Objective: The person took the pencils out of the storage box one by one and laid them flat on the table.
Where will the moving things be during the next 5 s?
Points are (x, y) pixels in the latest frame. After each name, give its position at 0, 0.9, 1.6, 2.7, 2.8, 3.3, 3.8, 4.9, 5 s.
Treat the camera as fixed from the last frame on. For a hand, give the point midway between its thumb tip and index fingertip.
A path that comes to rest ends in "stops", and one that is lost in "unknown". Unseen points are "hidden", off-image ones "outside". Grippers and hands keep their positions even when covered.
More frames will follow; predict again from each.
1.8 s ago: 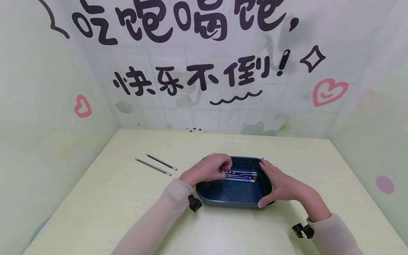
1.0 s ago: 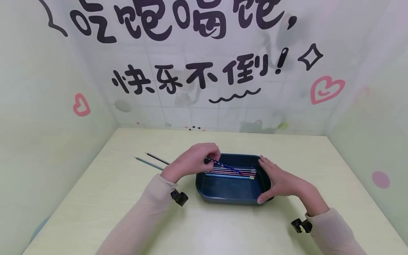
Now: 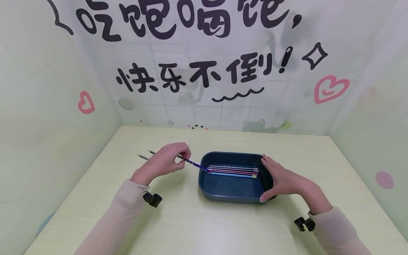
dark blue patterned pencil: (192, 163) (162, 165) (156, 164) (152, 170) stops
left hand: (180, 161) (150, 163) (143, 163) (140, 168) (140, 168) (141, 168) (141, 167) (147, 165) (148, 165)

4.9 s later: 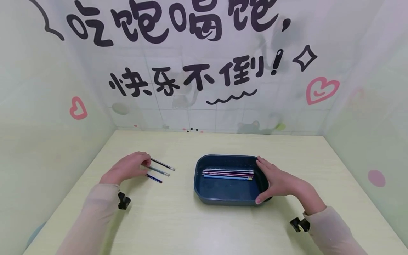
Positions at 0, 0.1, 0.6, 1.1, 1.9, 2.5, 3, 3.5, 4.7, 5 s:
left hand: (142, 169) (143, 169) (149, 167) (156, 166) (171, 167) (182, 168) (188, 170) (197, 171) (217, 179) (220, 181)

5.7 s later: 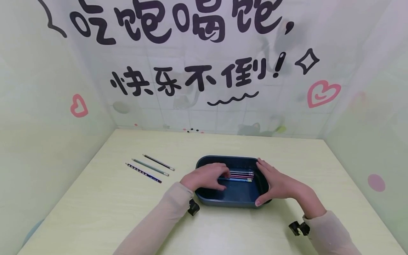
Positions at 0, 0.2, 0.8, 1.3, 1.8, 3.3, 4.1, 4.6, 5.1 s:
light blue pencil with yellow eraser: (228, 179) (228, 179) (228, 179) (228, 188) (229, 187) (208, 161) (164, 162) (149, 166) (142, 173)
left hand: (222, 183) (222, 183) (220, 182) (218, 185) (218, 185) (198, 159) (155, 162) (140, 165) (133, 173)

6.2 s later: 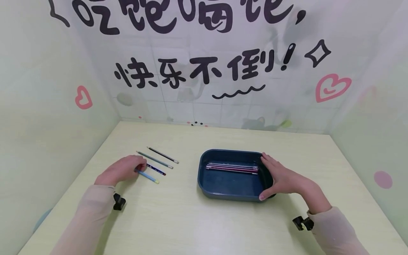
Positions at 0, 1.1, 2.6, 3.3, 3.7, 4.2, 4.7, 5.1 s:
left hand: (132, 171) (142, 165) (183, 157) (212, 166) (222, 171) (227, 173) stops

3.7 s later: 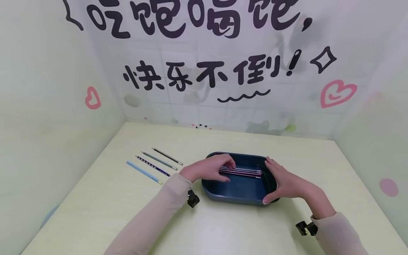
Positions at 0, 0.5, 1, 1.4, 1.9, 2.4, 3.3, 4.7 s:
black pencil with white eraser: (236, 174) (236, 174) (236, 174) (236, 174) (240, 184) (240, 176) (226, 162) (162, 155)
left hand: (226, 174) (231, 176) (233, 177) (232, 177) (231, 182) (231, 176) (216, 161) (157, 156)

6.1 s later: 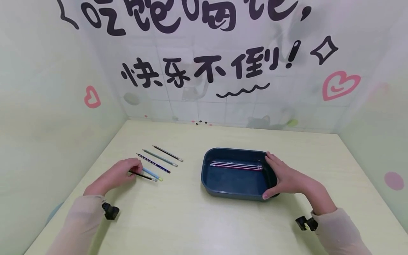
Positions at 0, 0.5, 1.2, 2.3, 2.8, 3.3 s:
left hand: (131, 174) (127, 175) (130, 174) (142, 168) (157, 162) (174, 160)

